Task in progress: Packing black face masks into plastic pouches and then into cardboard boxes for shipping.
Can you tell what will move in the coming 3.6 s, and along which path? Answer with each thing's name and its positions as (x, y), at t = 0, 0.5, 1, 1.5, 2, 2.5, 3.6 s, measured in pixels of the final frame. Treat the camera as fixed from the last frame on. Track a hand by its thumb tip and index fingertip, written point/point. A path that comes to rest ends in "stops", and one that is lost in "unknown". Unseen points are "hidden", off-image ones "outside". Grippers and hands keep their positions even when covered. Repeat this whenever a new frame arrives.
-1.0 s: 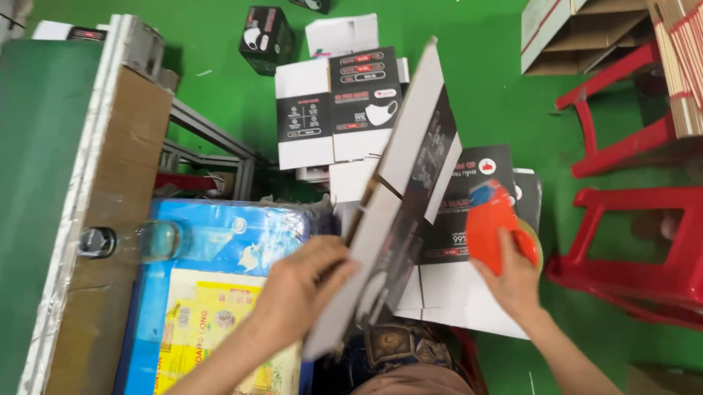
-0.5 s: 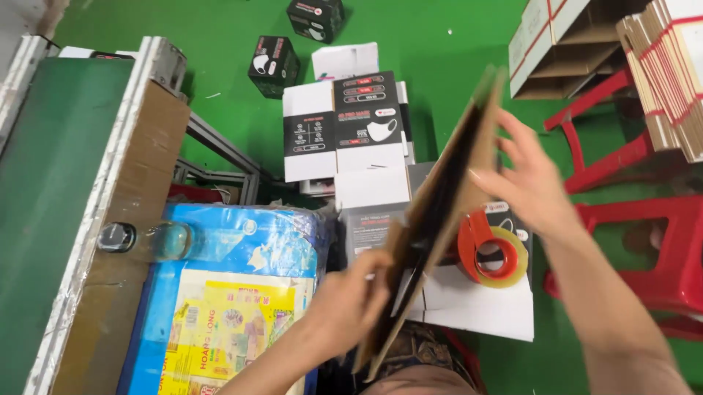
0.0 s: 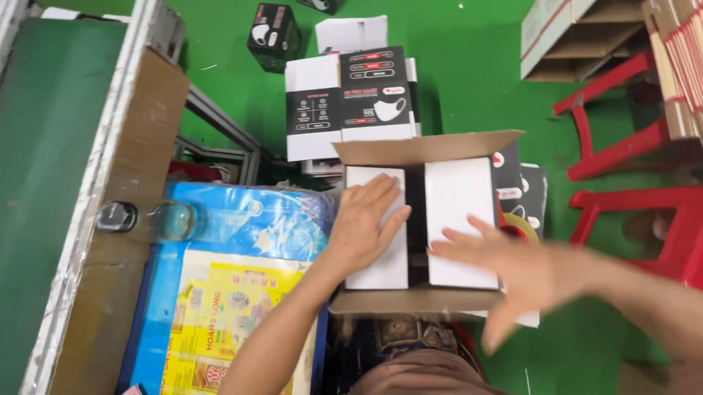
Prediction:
black and white cardboard mask box: (420, 225) (450, 211) (443, 225) (443, 226) (436, 224) (430, 232) (434, 240)
orange tape dispenser with tape roll: (516, 230) (516, 230) (516, 230) (516, 230) (575, 214) (481, 237) (446, 238)
left hand: (401, 211)/(393, 188) (395, 233)/(363, 201) (399, 193)/(364, 173) (393, 191)/(360, 174) (389, 189)/(360, 180) (382, 185)/(358, 172) (374, 182)/(359, 177)
right hand: (487, 332)/(437, 255) (588, 158)/(557, 165) (511, 213)/(509, 186) (513, 251)/(529, 209) (612, 237)/(610, 247) (554, 249)/(537, 224) (511, 244)/(507, 210)

